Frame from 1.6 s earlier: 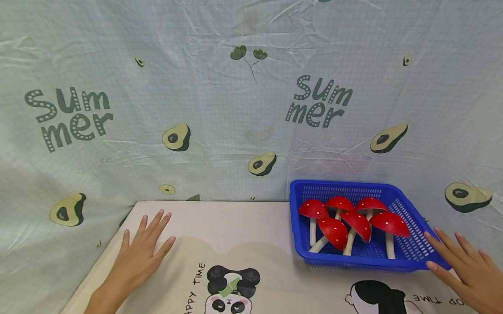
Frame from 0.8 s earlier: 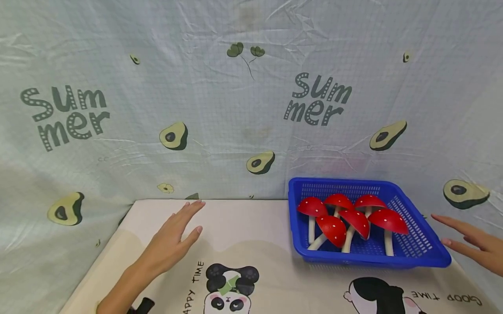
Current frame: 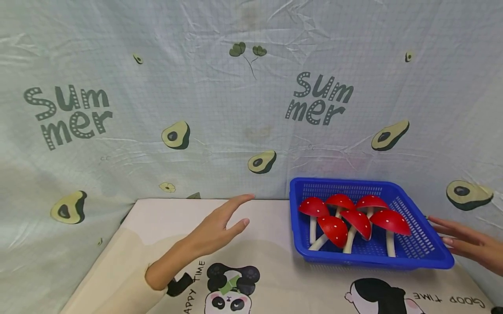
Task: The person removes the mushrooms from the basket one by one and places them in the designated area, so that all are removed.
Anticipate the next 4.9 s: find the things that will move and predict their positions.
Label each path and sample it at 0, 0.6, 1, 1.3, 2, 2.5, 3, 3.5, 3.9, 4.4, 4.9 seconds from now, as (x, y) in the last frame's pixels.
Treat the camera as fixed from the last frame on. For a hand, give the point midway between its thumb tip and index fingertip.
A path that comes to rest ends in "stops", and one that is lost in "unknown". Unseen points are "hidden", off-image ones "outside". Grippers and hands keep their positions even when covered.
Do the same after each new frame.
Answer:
red-capped toy mushroom: (331, 233) (331, 233) (331, 233) (331, 233) (331, 233) (331, 233) (331, 233) (332, 234) (333, 234) (333, 232) (331, 223)
left hand: (249, 208) (285, 201) (307, 195) (316, 192) (332, 201) (335, 211) (337, 224) (333, 231) (335, 233) (335, 230) (336, 219)
right hand: (428, 227) (426, 228) (423, 224) stops

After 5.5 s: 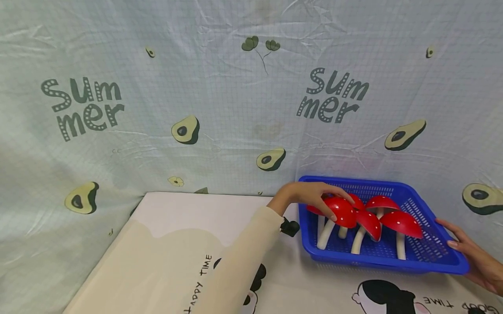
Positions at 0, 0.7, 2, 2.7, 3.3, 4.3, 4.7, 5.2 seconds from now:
red-capped toy mushroom: (336, 217) (333, 211) (282, 195) (251, 202) (234, 204) (207, 202) (200, 201) (196, 201)
left hand: (342, 212) (336, 204) (286, 184) (255, 192) (238, 196) (211, 194) (203, 192) (199, 192)

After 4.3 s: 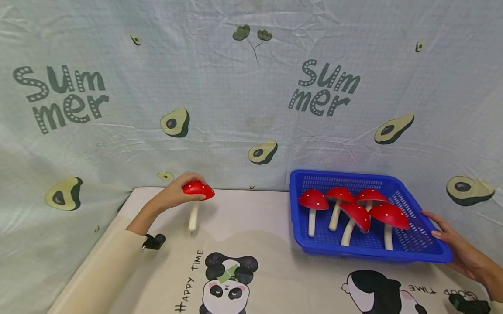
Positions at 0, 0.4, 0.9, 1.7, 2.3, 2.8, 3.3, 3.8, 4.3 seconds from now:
red-capped toy mushroom: (197, 198) (190, 197) (187, 197) (189, 197) stops
left hand: (201, 189) (194, 188) (190, 188) (191, 189) (192, 187) (194, 183) (203, 176) (222, 177) (235, 180)

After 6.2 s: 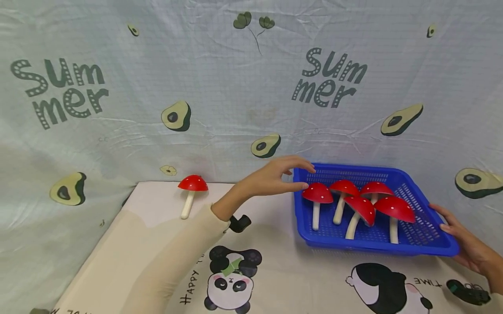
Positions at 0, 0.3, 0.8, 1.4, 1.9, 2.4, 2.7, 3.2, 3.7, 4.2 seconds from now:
left hand: (307, 181) (323, 181) (342, 182) (349, 192) (358, 195) (365, 209) (365, 210) (366, 214) (368, 216) (366, 209)

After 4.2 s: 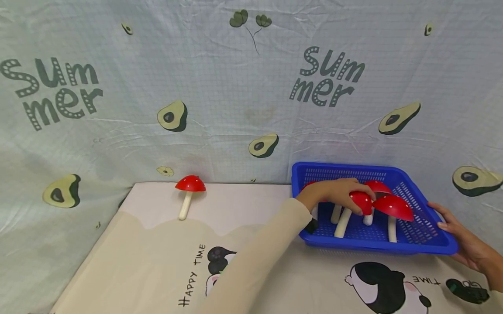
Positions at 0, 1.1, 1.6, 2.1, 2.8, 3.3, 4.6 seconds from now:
red-capped toy mushroom: (356, 208) (348, 182) (328, 186) (316, 187) (290, 192) (273, 195) (243, 194)
left hand: (365, 208) (360, 175) (343, 178) (325, 176) (298, 180) (281, 184) (249, 184)

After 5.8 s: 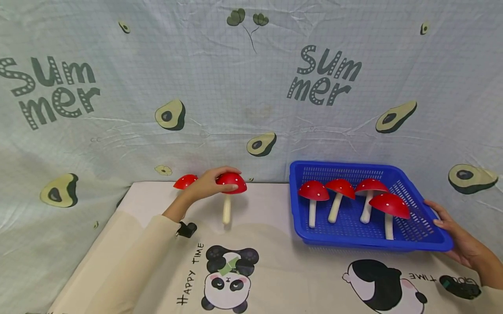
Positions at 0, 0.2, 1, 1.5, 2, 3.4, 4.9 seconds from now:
red-capped toy mushroom: (230, 190) (230, 191) (224, 189) (219, 188) (219, 189) (219, 193) (216, 195)
left hand: (235, 180) (234, 181) (227, 180) (223, 178) (222, 179) (223, 185) (248, 174)

